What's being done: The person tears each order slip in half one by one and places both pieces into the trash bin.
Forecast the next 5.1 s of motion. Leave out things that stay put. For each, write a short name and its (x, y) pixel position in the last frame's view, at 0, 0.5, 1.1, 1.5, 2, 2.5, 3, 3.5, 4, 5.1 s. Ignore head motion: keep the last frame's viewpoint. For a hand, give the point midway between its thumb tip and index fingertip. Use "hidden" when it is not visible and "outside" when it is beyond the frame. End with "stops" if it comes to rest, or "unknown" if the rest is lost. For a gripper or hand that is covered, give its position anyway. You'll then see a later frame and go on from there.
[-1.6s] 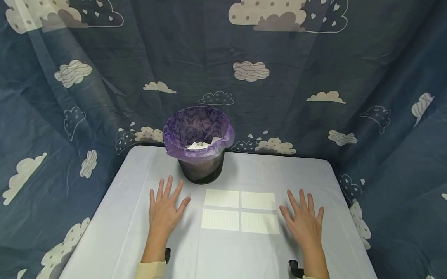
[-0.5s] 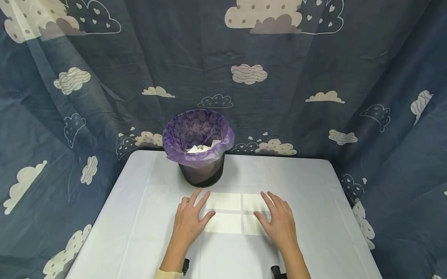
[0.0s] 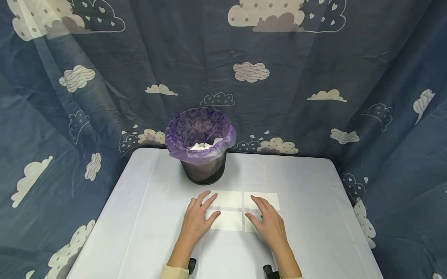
cream lined order slip: (224, 220) (224, 220) (224, 220) (224, 220) (224, 220) (224, 220) (226, 220) (226, 221) (229, 221) (239, 208)
left hand: (225, 202) (230, 210) (230, 215) (231, 216) (232, 217) (233, 218) (232, 217) (233, 215) (235, 212) (244, 199)
right hand: (255, 204) (245, 210) (236, 215) (236, 215) (235, 217) (235, 217) (234, 215) (234, 215) (236, 214) (246, 200)

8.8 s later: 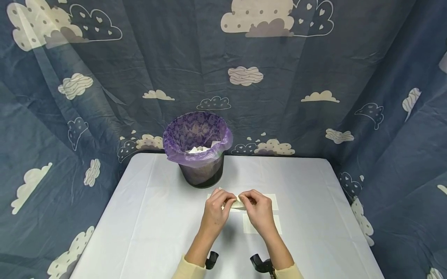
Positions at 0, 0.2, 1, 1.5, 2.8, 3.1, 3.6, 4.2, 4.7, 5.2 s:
cream lined order slip: (237, 205) (238, 205) (238, 205) (237, 203) (221, 195) (220, 195) (219, 189) (209, 159) (199, 146) (199, 150)
torn half of order slip: hidden hidden hidden hidden (253, 200) (248, 198) (240, 184) (222, 152) (211, 143) hidden
left hand: (243, 198) (242, 198) (242, 200) (239, 197) (224, 190) (222, 190) (220, 179) (208, 151) (199, 138) (200, 136)
right hand: (245, 196) (246, 195) (248, 194) (251, 193) (261, 192) (257, 189) (248, 175) (231, 144) (218, 135) (216, 138)

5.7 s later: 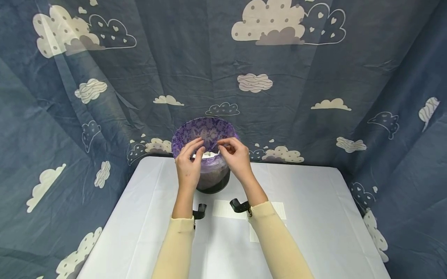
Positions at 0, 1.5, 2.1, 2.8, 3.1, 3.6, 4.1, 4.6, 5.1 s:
left hand: (211, 144) (233, 183) (233, 192) (234, 199) (234, 202) (235, 206) stops
right hand: (225, 145) (246, 183) (245, 193) (244, 200) (243, 202) (241, 203) stops

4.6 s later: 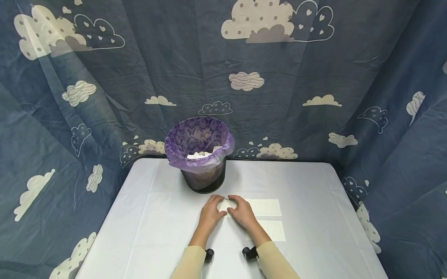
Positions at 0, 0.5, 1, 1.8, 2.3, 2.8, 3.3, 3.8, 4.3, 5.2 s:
cream lined order slip: (226, 206) (226, 206) (227, 208) (226, 210) (228, 208) (233, 201) (238, 197) stops
left hand: (232, 204) (232, 204) (230, 203) (230, 203) (233, 200) (238, 193) (242, 189) stops
right hand: (235, 202) (234, 202) (234, 202) (234, 203) (237, 199) (241, 193) (246, 189) stops

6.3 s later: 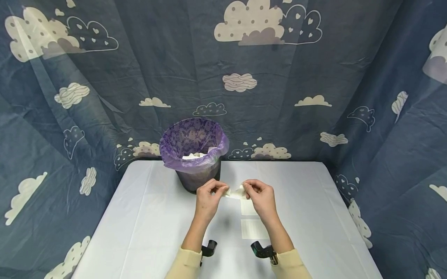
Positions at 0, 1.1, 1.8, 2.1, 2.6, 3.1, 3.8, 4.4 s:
cream lined order slip: (236, 193) (250, 190) (245, 188) (237, 181) (226, 168) (214, 158) (202, 148) hidden
torn half of order slip: hidden (220, 190) (219, 188) (216, 184) (208, 173) (202, 162) (194, 151) hidden
left hand: (235, 186) (227, 184) (225, 182) (223, 179) (214, 168) (208, 154) (200, 143) (199, 142)
right hand: (249, 183) (260, 182) (254, 178) (248, 171) (235, 157) (224, 147) (211, 138) (207, 139)

